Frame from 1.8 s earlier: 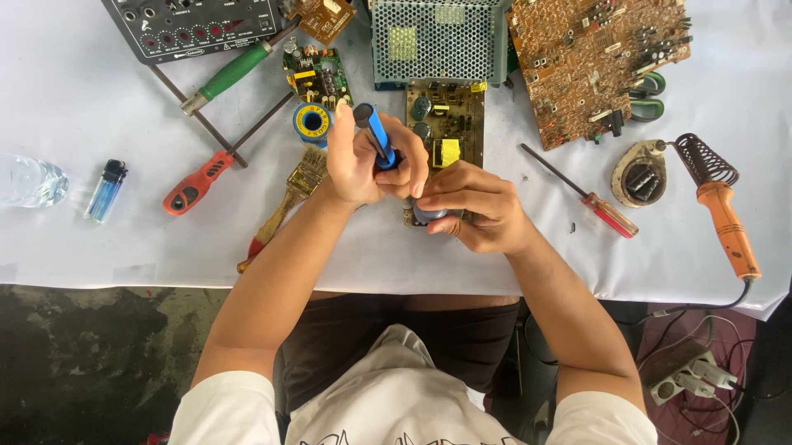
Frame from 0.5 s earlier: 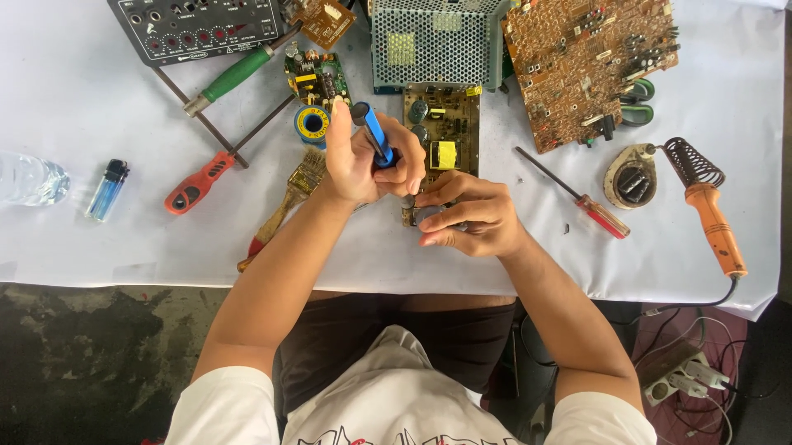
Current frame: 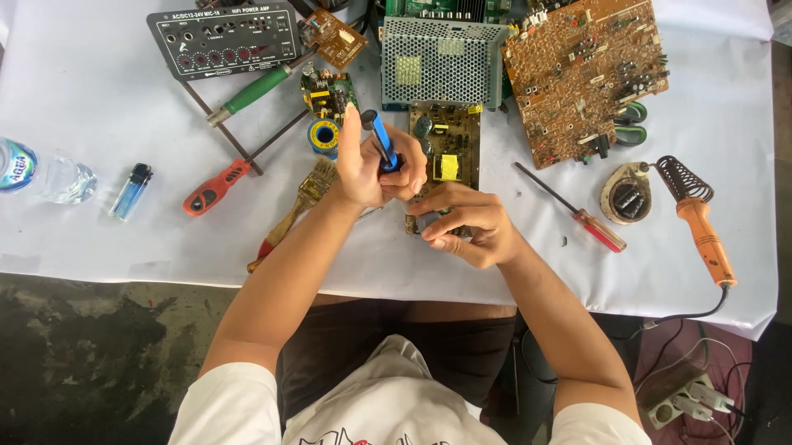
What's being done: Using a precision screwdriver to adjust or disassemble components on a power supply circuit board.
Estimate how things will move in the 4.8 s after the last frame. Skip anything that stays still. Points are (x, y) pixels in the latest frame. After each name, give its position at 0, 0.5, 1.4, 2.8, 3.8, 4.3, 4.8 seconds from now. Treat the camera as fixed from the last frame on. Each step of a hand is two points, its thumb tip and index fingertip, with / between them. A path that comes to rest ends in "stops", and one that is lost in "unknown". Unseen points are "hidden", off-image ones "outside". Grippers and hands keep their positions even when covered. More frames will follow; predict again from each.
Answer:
blue and black desoldering pump: (390, 162) (387, 161) (386, 161) (405, 181) stops
small round blue-grey component: (428, 224) (426, 222) (428, 215) (476, 171) (454, 201) (449, 203) (447, 205)
left hand: (341, 110)/(418, 188) (337, 110)/(416, 189) (335, 111)/(413, 190) (374, 140)/(417, 215) (373, 157)/(407, 206) (367, 141)/(413, 205) (366, 137)/(412, 204)
right hand: (426, 242)/(423, 237) (423, 240)/(423, 240) (438, 229)/(427, 224) (489, 172)/(486, 155) (455, 203)/(451, 188) (451, 205)/(447, 190) (447, 209)/(444, 196)

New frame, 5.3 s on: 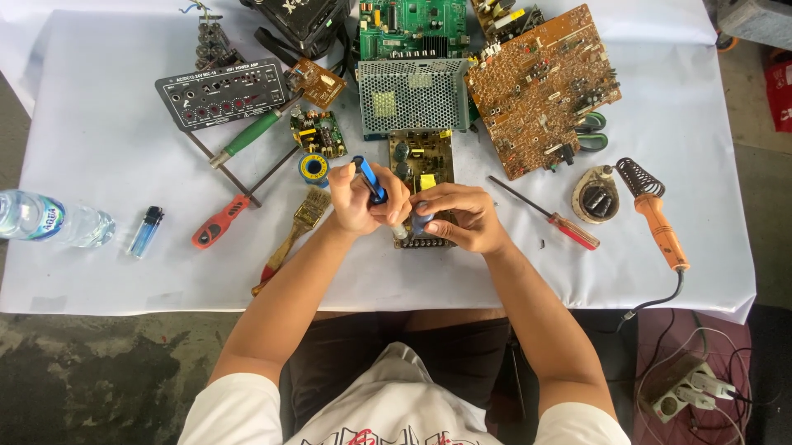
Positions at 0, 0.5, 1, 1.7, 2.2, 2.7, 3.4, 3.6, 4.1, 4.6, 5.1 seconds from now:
small round blue-grey component: (422, 218) (421, 220) (420, 226) (433, 216) (435, 217) (429, 219) (425, 224) (427, 228) (424, 224) (445, 210) (432, 215)
right hand: (423, 224)/(419, 213) (422, 226)/(418, 215) (422, 242)/(424, 229) (430, 222)/(434, 207) (428, 226)/(432, 214) (424, 228)/(426, 216) (422, 236)/(425, 223) (420, 249)/(425, 229) (417, 242)/(416, 217) (436, 221)/(436, 198) (424, 227)/(422, 207)

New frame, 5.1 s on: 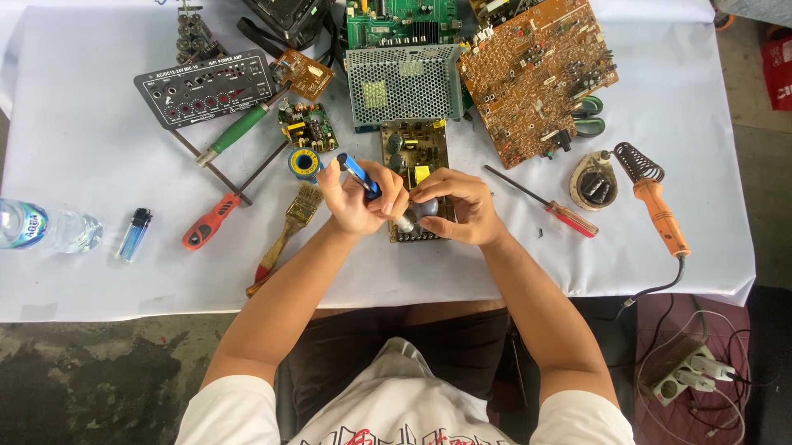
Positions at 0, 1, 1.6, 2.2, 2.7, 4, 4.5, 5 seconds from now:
small round blue-grey component: (427, 209) (424, 214) (430, 213) (447, 200) (438, 211) (434, 223) (436, 224) (434, 230)
left hand: (333, 162)/(385, 211) (333, 163)/(387, 213) (332, 161)/(385, 211) (346, 176)/(398, 221) (335, 165)/(384, 211) (324, 159)/(379, 208) stops
right hand: (419, 221)/(416, 201) (417, 227)/(414, 211) (428, 227)/(426, 218) (450, 209)/(451, 199) (439, 219)/(437, 213) (433, 245)/(433, 238) (434, 239)/(439, 233) (430, 251)/(427, 236)

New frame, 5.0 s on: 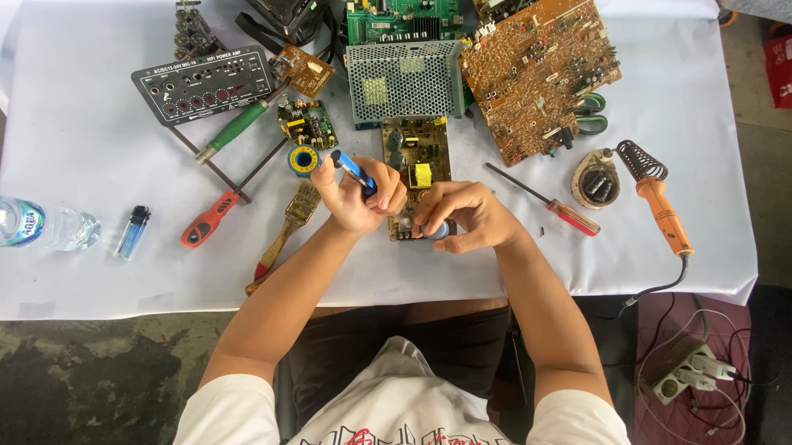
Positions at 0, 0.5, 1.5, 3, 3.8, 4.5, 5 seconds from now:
small round blue-grey component: (436, 229) (441, 224) (450, 196) (452, 215) (450, 219) (452, 216) (453, 213)
right hand: (432, 250)/(428, 234) (441, 242)/(424, 227) (442, 209)/(438, 181) (462, 213)/(447, 198) (444, 231)/(443, 209) (457, 224)/(442, 204) (453, 215)/(455, 197)

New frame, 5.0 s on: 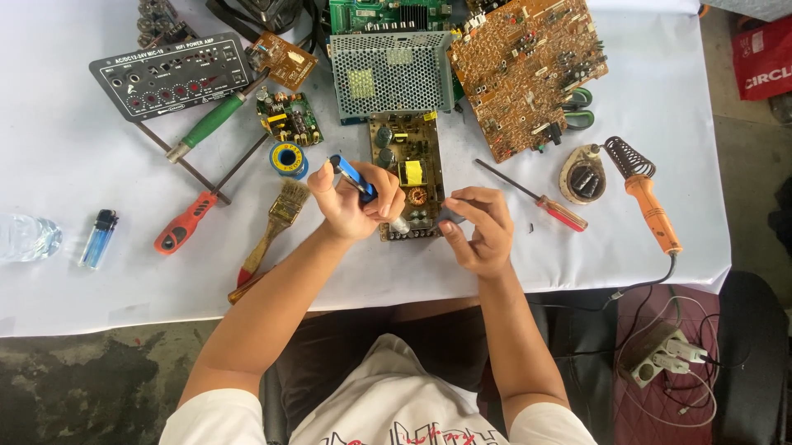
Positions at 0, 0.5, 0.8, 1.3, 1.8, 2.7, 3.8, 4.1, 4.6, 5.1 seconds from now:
left hand: (325, 164)/(380, 213) (327, 164)/(381, 213) (326, 165)/(382, 213) (327, 164)/(383, 214) (324, 164)/(385, 210) (305, 164)/(383, 211) (326, 161)/(384, 210) stops
right hand: (448, 218)/(450, 200) (435, 223)/(436, 207) (435, 231)/(434, 218) (438, 231)/(434, 215) (431, 227)/(432, 209) stops

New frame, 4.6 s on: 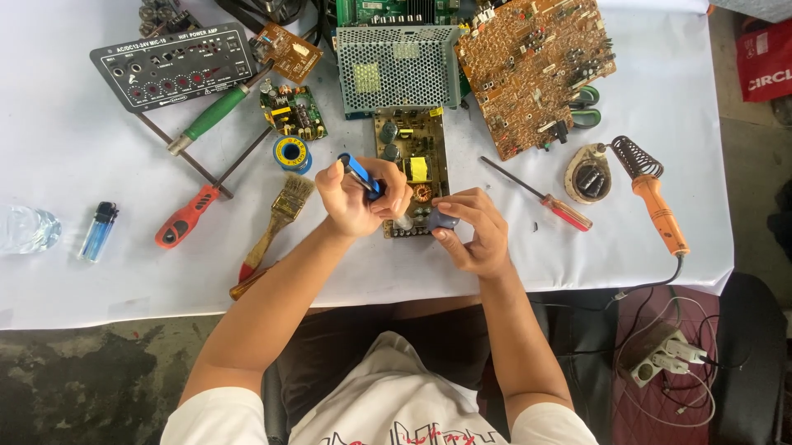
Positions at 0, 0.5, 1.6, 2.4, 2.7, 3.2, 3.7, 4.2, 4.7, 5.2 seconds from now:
left hand: (335, 161)/(394, 208) (335, 161)/(393, 209) (332, 170)/(389, 220) (350, 188)/(389, 224) (345, 182)/(393, 222) (345, 180)/(391, 223) (357, 192)/(384, 219) (344, 179)/(384, 218) (336, 169)/(384, 217) (334, 163)/(384, 219)

